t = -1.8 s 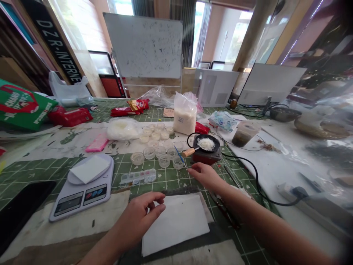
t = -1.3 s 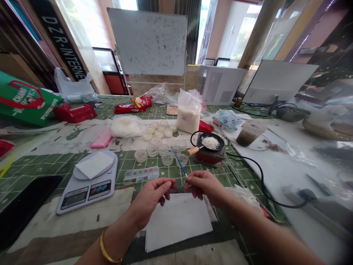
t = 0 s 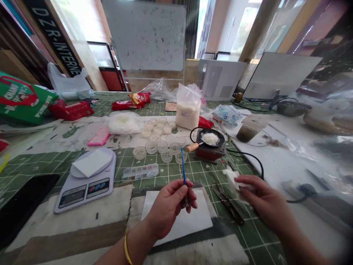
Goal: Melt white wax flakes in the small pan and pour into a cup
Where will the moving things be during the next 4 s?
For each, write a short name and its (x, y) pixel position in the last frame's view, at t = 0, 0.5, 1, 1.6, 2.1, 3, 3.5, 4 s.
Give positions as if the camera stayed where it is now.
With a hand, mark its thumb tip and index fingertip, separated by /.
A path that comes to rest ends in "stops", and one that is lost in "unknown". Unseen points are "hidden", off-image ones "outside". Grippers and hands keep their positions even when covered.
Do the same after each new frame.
thin blue stirring stick: (184, 177) (198, 179) (198, 181) (193, 176) (195, 189) (181, 178) (182, 181) (247, 138)
crumpled white tissue: (234, 182) (193, 192) (197, 179) (189, 186) (207, 168) (224, 175) (246, 181) (246, 181)
left hand: (189, 185)/(192, 187) (199, 196)/(198, 211) (200, 195)/(197, 211) (196, 191)/(195, 206) (198, 198)/(197, 203) (191, 188)/(193, 194) (187, 189)/(196, 193) (198, 176)/(189, 190)
right hand: (236, 187)/(232, 182) (193, 192)/(202, 188) (198, 178)/(205, 169) (192, 183)/(199, 170) (206, 169)/(207, 154) (231, 178)/(223, 177) (202, 200)/(190, 202) (260, 141)/(257, 139)

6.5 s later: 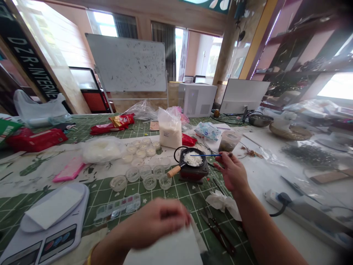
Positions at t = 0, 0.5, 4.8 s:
thin blue stirring stick: (211, 155) (207, 156) (210, 169)
small red electric hot plate: (194, 172) (194, 173) (190, 189)
right hand: (222, 151)/(222, 154) (218, 155)/(218, 157) (220, 168)/(218, 167)

